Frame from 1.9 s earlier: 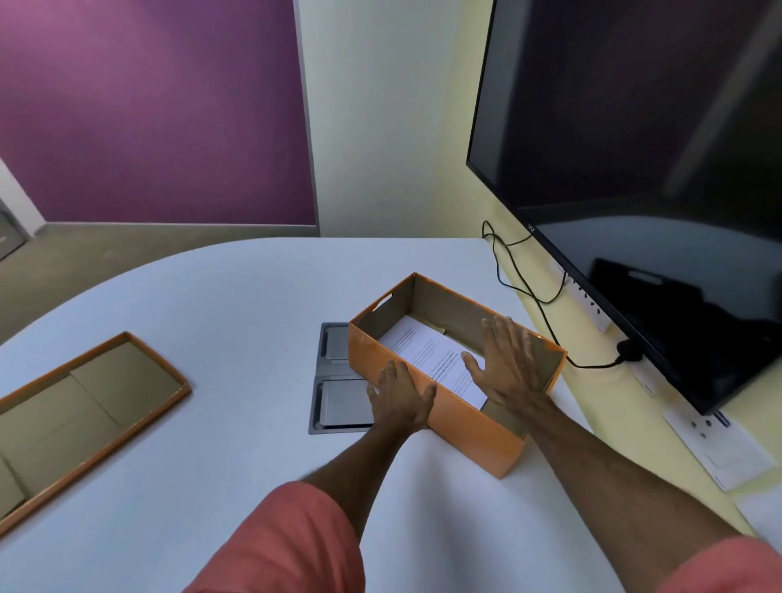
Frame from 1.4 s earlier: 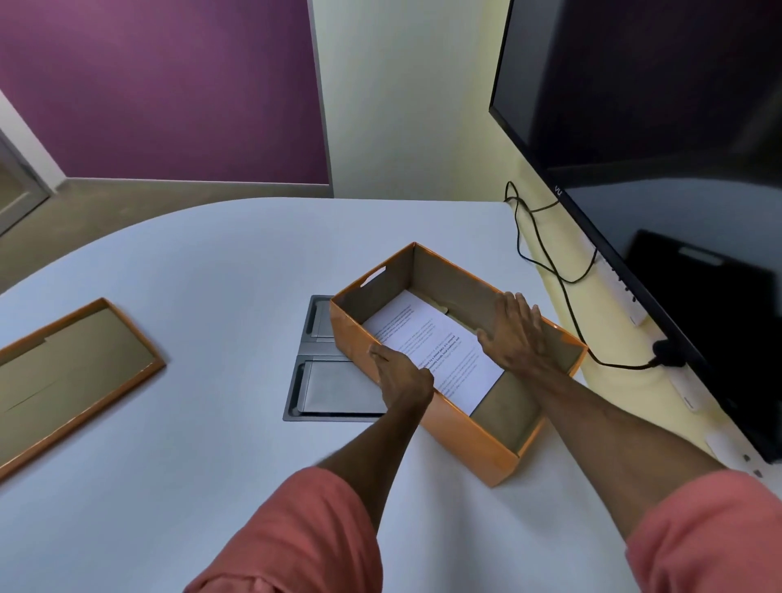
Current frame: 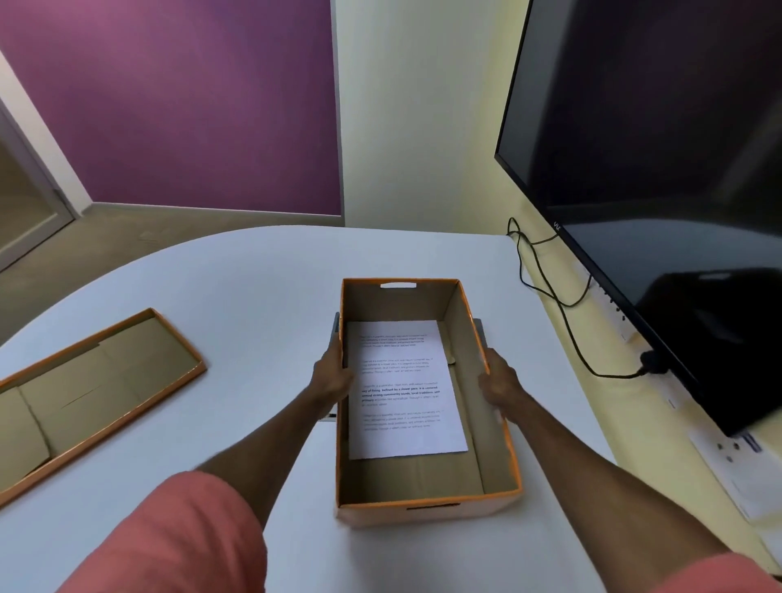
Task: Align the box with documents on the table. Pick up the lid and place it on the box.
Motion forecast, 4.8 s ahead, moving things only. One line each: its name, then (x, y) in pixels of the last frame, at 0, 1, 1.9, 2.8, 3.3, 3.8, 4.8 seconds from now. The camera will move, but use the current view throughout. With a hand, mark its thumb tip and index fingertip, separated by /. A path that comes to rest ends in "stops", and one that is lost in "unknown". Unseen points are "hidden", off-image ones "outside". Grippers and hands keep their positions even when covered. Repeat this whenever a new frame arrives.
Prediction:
orange cardboard box with documents: (418, 399) (345, 513) (342, 520) (365, 455) stops
orange box lid: (83, 397) (83, 397) (83, 397) (83, 397) (83, 397) (99, 400) (129, 420)
left hand: (367, 353)/(354, 329) (221, 512)/(214, 449) (238, 492)/(225, 442) (58, 449)/(46, 407) outside (27, 443)/(25, 416) (51, 413)/(49, 397)
right hand: (488, 375)/(482, 351) (411, 520)/(416, 482) (363, 488)/(402, 450) (117, 430)/(169, 374) (23, 418)/(83, 379) (41, 440)/(94, 405) (123, 411)/(153, 381)

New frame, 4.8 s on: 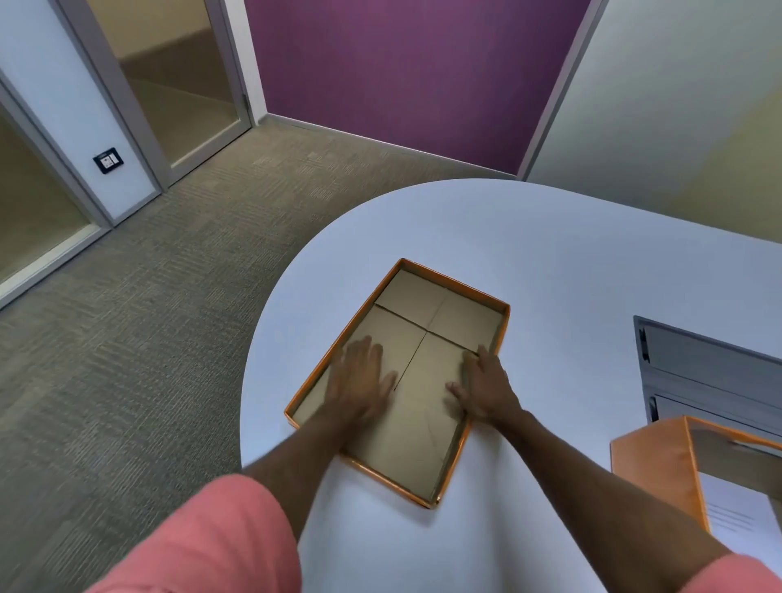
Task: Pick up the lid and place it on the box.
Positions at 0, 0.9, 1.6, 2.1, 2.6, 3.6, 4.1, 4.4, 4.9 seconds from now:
orange box lid: (406, 377) (411, 374) (559, 357) outside outside outside outside outside outside
left hand: (397, 368)/(379, 344) (366, 343)/(346, 334) (463, 335)/(461, 297) (747, 409)/(738, 362) outside outside outside outside outside/(751, 523)
right hand: (448, 382)/(466, 352) (484, 399)/(503, 355) (686, 382)/(703, 322) outside outside outside outside outside outside

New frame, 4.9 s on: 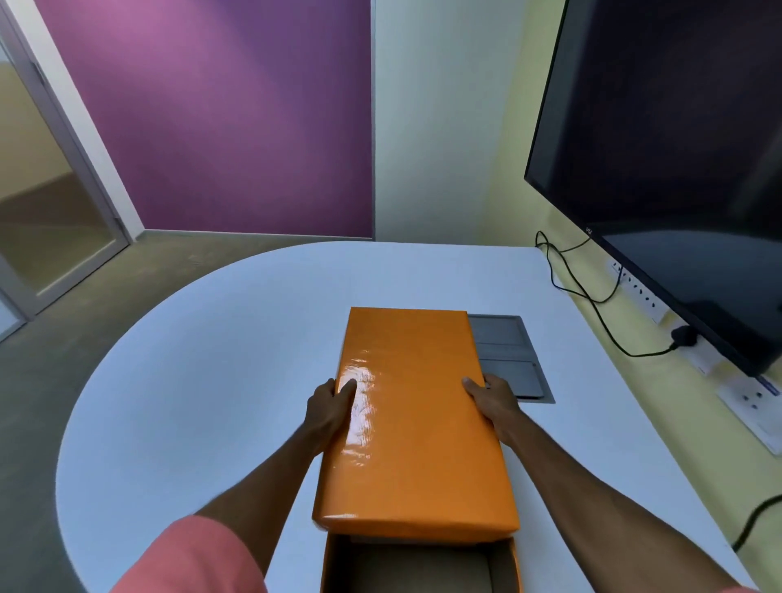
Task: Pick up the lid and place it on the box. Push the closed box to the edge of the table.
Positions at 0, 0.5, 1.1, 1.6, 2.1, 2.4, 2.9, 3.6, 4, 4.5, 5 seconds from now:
orange box lid: (413, 416) (420, 430) (421, 453) (422, 465) (418, 468) stops
left hand: (352, 380)/(347, 387) (362, 390)/(357, 400) (358, 416)/(353, 424) (361, 437)/(349, 436) (361, 480)/(337, 480) (361, 490)/(338, 488) (360, 494)/(337, 489) (396, 414)/(367, 380) (400, 406)/(371, 388) (392, 417)/(363, 384) (384, 450)/(353, 412)
right hand: (463, 375)/(466, 379) (472, 390)/(476, 395) (473, 414)/(480, 418) (474, 432)/(487, 434) (479, 485)/(506, 489) (478, 497)/(504, 499) (474, 501)/(505, 500) (432, 414)/(463, 383) (428, 403)/(457, 375) (435, 412)/(464, 374) (445, 455)/(480, 414)

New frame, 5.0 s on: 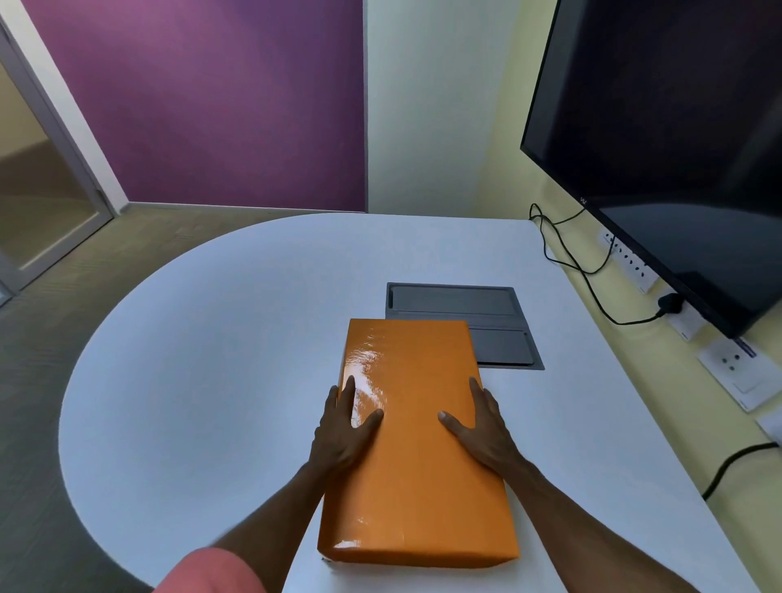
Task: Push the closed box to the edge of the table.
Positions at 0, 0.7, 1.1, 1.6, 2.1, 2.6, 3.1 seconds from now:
orange cardboard box with documents: hidden (416, 536) (469, 529) (597, 573) outside outside outside
orange box lid: (413, 430) (425, 404) (480, 395) (591, 433) (658, 462) (673, 468) (673, 470)
left hand: (382, 410)/(351, 376) (392, 377)/(362, 345) (449, 365)/(413, 331) (565, 402)/(512, 367) (631, 433)/(569, 396) (648, 447)/(588, 407) (646, 448)/(585, 407)
right hand: (440, 414)/(473, 377) (452, 387)/(493, 353) (510, 375)/(551, 343) (629, 410)/(654, 374) (692, 440)/(706, 401) (708, 451)/(719, 409) (702, 440)/(717, 404)

